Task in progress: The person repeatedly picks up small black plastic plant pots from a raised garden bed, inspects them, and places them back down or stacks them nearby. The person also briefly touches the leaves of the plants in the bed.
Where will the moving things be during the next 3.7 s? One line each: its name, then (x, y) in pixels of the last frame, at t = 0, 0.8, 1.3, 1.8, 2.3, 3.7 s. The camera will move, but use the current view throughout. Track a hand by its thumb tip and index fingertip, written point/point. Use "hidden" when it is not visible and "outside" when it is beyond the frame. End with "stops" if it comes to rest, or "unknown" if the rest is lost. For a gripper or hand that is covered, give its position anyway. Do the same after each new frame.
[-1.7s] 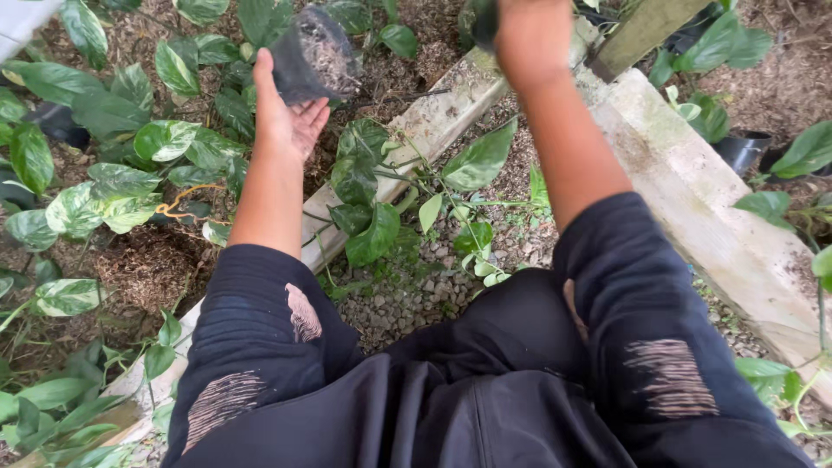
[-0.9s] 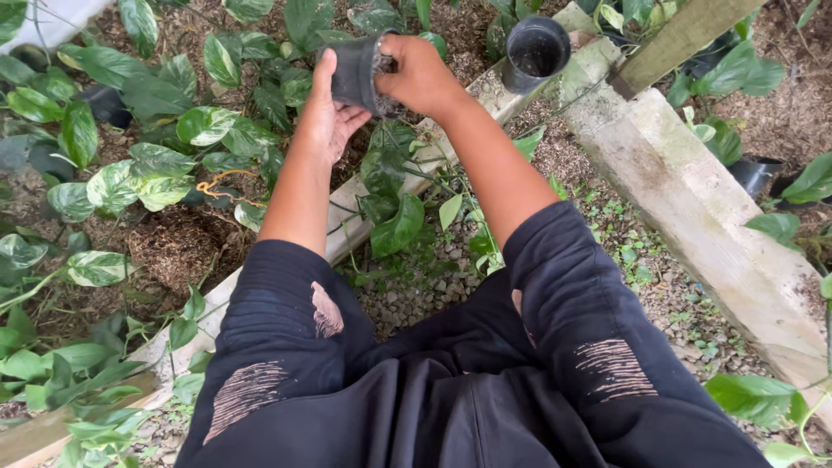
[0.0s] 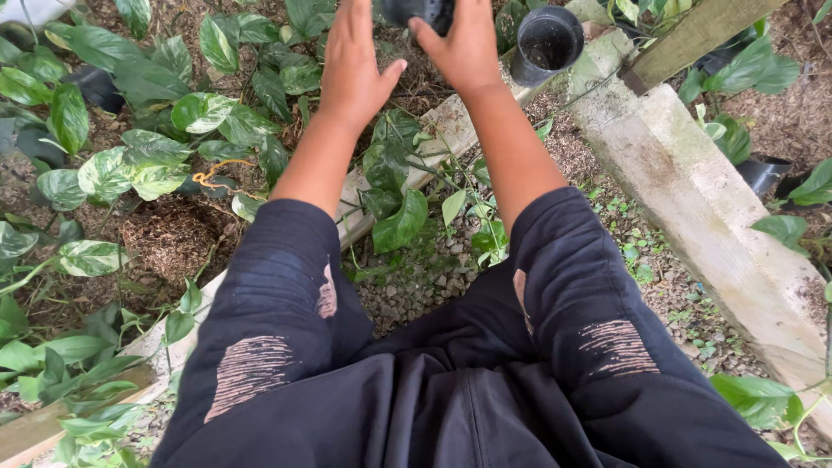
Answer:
small black plastic pot: (416, 12) (412, 12) (448, 25) (401, 30) (422, 48) hidden
small black plastic pot: (547, 45) (547, 45) (547, 45) (551, 28) outside outside
left hand: (407, 59)/outside outside/(364, 9) (403, 9)/(434, 31) (370, 29)/outside (396, 37)/(396, 36) (666, 295)/(674, 291)

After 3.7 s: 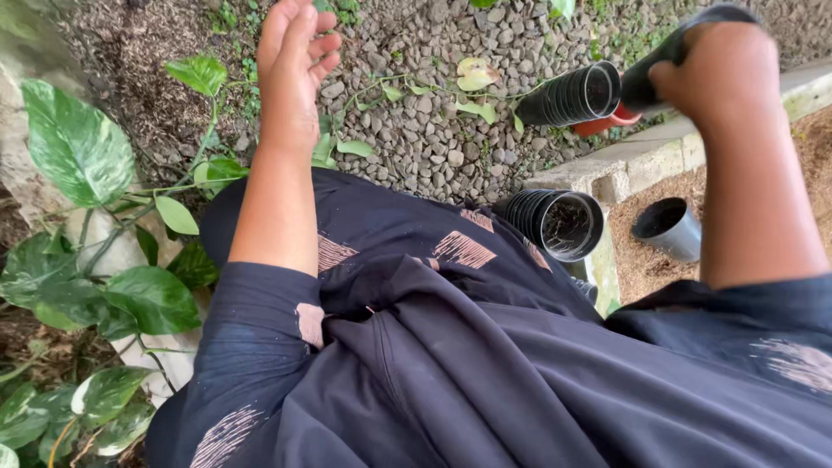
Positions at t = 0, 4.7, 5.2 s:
left hand: (300, 18)/outside outside outside
right hand: (658, 76)/(678, 70) outside outside

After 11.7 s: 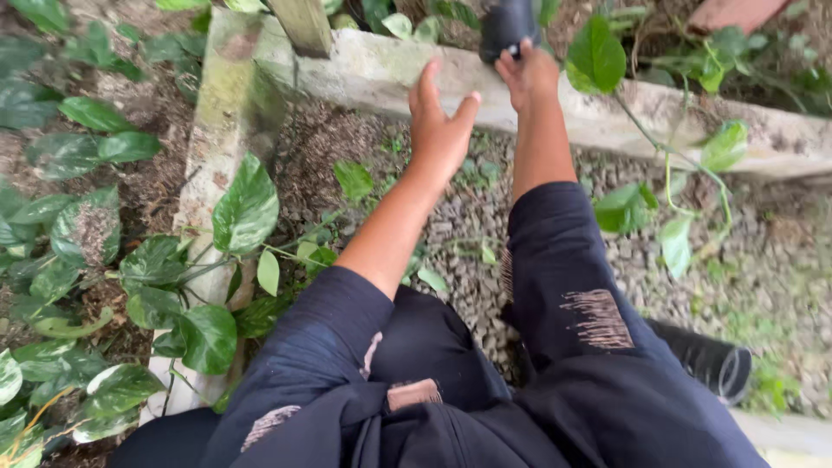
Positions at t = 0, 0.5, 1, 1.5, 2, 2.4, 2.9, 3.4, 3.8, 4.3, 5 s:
small black plastic pot: (508, 29) (708, 281) (618, 261) (793, 398) (750, 391) (750, 391) hidden hidden hidden hidden hidden
narrow stack of black pots: (702, 360) (702, 360) (702, 360) (702, 360) (702, 360) (702, 360) (702, 360) (702, 360) (702, 360) (702, 360) (724, 276)
wide stack of black pots: (550, 359) (550, 359) (550, 359) (550, 359) (550, 359) (550, 389) (618, 404) (598, 387) (579, 386) (620, 375) (634, 334)
left hand: (474, 96)/(432, 59) (617, 232)/(615, 193) (522, 238)/(521, 214) (544, 248)/(547, 224) (549, 249)/(549, 225) (528, 240)/(528, 217) (534, 238)/(534, 215) (525, 237)/(525, 214) (542, 254)/(544, 232) (633, 329)/(637, 310) (606, 283)/(606, 271)
right hand: (528, 20)/(524, 27) (744, 285)/(765, 289) (614, 274)/(625, 271) (783, 408)/(796, 410) (574, 277)/(600, 262) (541, 397)/(560, 387) (635, 410)/(657, 429) (636, 392)/(659, 419) (596, 373)/(603, 387) (635, 377)/(621, 386) (661, 278)/(738, 283)

